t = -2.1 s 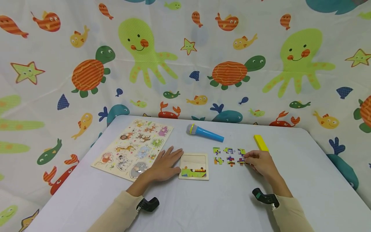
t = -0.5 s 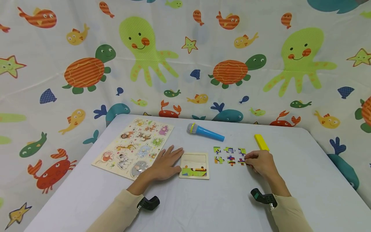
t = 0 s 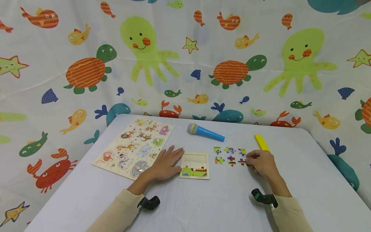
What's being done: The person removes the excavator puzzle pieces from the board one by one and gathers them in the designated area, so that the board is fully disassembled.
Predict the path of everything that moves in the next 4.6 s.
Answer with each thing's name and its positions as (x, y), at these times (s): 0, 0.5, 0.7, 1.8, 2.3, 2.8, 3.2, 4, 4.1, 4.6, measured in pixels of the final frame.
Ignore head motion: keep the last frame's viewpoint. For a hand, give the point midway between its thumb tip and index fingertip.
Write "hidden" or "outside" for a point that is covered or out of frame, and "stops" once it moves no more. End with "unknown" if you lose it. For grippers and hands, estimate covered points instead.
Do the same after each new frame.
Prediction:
right hand: (243, 159) (240, 150) (237, 149) (196, 155) (187, 163) (184, 171) stops

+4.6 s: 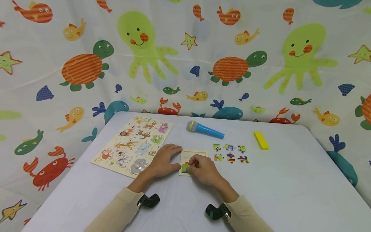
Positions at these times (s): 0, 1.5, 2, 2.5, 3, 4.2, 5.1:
green and blue corner puzzle piece: (185, 168) (202, 157) (213, 161) (219, 167) stops
right hand: (185, 168) (203, 156) (214, 159) (219, 165) (218, 166) (217, 171) (218, 170)

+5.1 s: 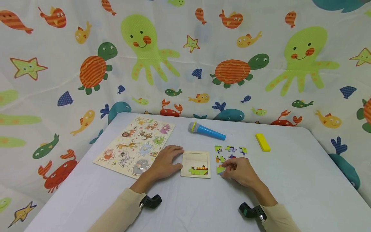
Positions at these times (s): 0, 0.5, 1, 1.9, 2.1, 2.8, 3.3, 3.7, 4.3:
right hand: (219, 171) (212, 165) (197, 168) (192, 174) (192, 173) (192, 174) (193, 173) (194, 171) (195, 169)

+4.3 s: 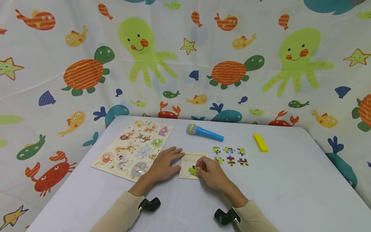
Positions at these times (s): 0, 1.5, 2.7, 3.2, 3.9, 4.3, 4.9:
green edge puzzle piece with dark track: (194, 171) (218, 164) (232, 171) stops
right hand: (193, 170) (217, 163) (230, 168) (230, 170) (230, 172) (231, 174) (229, 170)

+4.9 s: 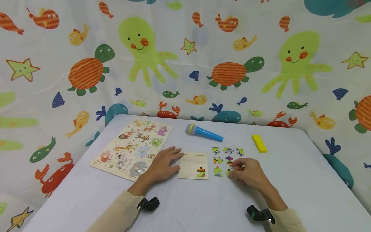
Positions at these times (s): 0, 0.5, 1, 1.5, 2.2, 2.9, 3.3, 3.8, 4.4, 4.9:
right hand: (228, 171) (211, 167) (199, 170) (196, 173) (197, 176) (197, 173) stops

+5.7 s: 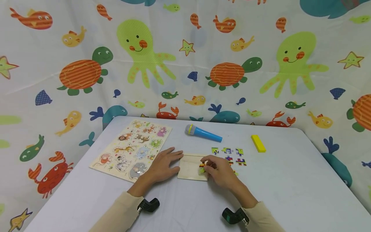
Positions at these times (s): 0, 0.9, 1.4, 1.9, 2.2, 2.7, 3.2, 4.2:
green and red corner puzzle piece: (202, 168) (223, 164) (238, 168) (242, 171) (242, 174) (242, 173) (242, 173) hidden
right hand: (200, 166) (222, 162) (236, 165) (240, 169) stops

